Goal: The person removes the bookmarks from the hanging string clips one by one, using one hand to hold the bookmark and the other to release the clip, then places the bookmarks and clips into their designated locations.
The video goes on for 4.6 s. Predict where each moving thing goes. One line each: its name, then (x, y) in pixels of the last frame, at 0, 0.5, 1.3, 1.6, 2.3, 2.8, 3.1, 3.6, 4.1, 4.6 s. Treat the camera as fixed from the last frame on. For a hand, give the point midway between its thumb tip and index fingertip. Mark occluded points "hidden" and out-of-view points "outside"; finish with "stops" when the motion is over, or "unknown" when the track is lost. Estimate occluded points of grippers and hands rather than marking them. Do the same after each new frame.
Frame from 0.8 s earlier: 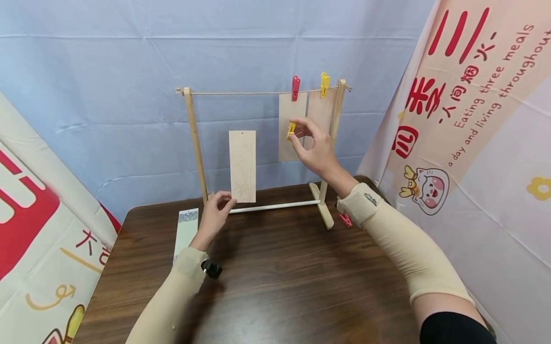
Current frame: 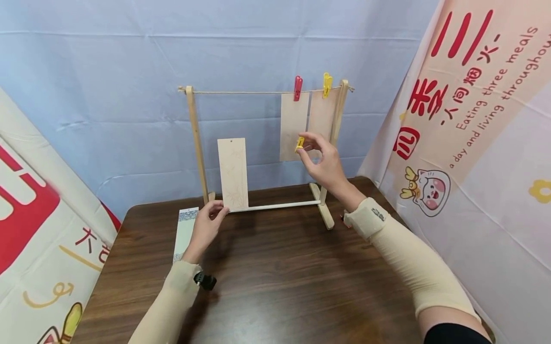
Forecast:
plain wooden bookmark: (233, 174) (225, 180) (206, 186) (199, 189) (189, 193) (181, 199) (178, 205) (178, 211) (177, 216) (178, 223)
yellow clothespin: (300, 144) (307, 152) (314, 161) (317, 165) (321, 172) (326, 177) (330, 181) (333, 189) (336, 193) (339, 197)
left hand: (234, 206) (227, 212) (208, 219) (201, 223) (191, 228) (184, 233) (180, 238) (178, 243) (177, 248) (176, 252)
right hand: (305, 143) (312, 151) (319, 161) (321, 165) (325, 172) (331, 176) (334, 181) (338, 188) (341, 192) (344, 196)

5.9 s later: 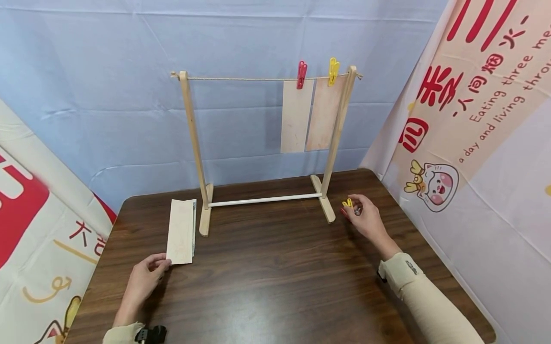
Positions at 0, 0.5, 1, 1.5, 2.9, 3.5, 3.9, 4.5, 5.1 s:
yellow clothespin: (348, 204) (350, 211) (357, 218) (355, 221) (351, 226) (356, 228) stops
left hand: (177, 258) (177, 258) (176, 256) (176, 257) (178, 256) (193, 240) (207, 229) (226, 214) (238, 199)
right hand: (353, 201) (355, 209) (360, 216) (359, 220) (358, 212) (351, 195) (347, 185) (340, 167) (335, 151)

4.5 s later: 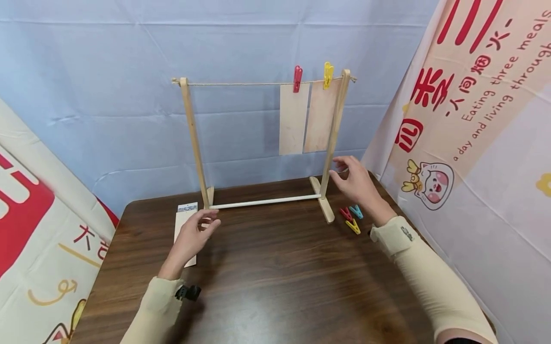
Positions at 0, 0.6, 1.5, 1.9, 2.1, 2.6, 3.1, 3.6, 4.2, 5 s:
left hand: (226, 216) (238, 200) (248, 188) (254, 183) (257, 179) (261, 175) (267, 172) (272, 169) (278, 164) (285, 158)
right hand: (337, 167) (331, 152) (326, 136) (324, 129) (322, 125) (321, 117) (318, 107) (316, 99) (314, 85) (307, 78)

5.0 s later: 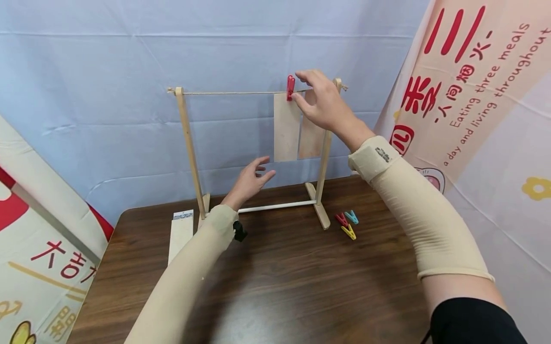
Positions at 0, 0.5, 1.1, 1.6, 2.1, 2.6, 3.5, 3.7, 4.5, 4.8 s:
left hand: (279, 164) (283, 162) (286, 167) (286, 169) (290, 172) (291, 173) (288, 169) (287, 168) (283, 168) (281, 168)
right hand: (300, 86) (297, 84) (296, 84) (294, 83) (293, 83) (294, 83) (295, 82) (296, 82) (297, 78) (297, 75)

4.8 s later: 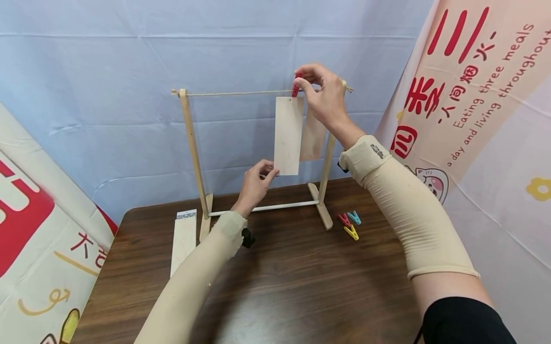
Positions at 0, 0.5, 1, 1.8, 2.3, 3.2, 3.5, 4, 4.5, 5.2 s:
plain wooden bookmark: (288, 136) (285, 139) (279, 146) (269, 151) (262, 156) (244, 168) (236, 173) (225, 175) (212, 179) (196, 187)
red clothespin: (296, 85) (296, 83) (303, 84) (306, 101) (309, 112) (311, 132) (312, 138) (318, 148) (324, 156) (330, 167)
left hand: (285, 169) (282, 173) (277, 179) (268, 185) (263, 190) (248, 201) (241, 205) (231, 208) (221, 214) (207, 220)
right hand: (301, 76) (301, 75) (307, 80) (313, 99) (314, 110) (316, 131) (318, 138) (322, 147) (329, 155) (335, 166)

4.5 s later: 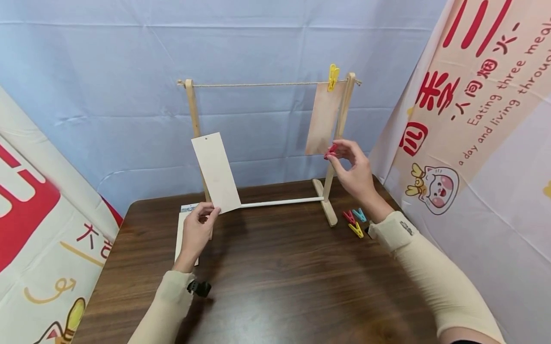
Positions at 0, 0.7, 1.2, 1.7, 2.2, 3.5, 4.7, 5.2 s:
plain wooden bookmark: (216, 173) (200, 180) (187, 185) (179, 194) (173, 203) (177, 225) (184, 239) (187, 240)
red clothespin: (331, 152) (338, 163) (342, 168) (348, 175) (351, 182) (359, 198) (369, 212) (369, 214)
left hand: (225, 208) (211, 214) (199, 219) (188, 226) (179, 235) (175, 251) (181, 262) (182, 263)
right hand: (337, 150) (343, 162) (346, 167) (353, 174) (357, 180) (364, 198) (374, 212) (373, 214)

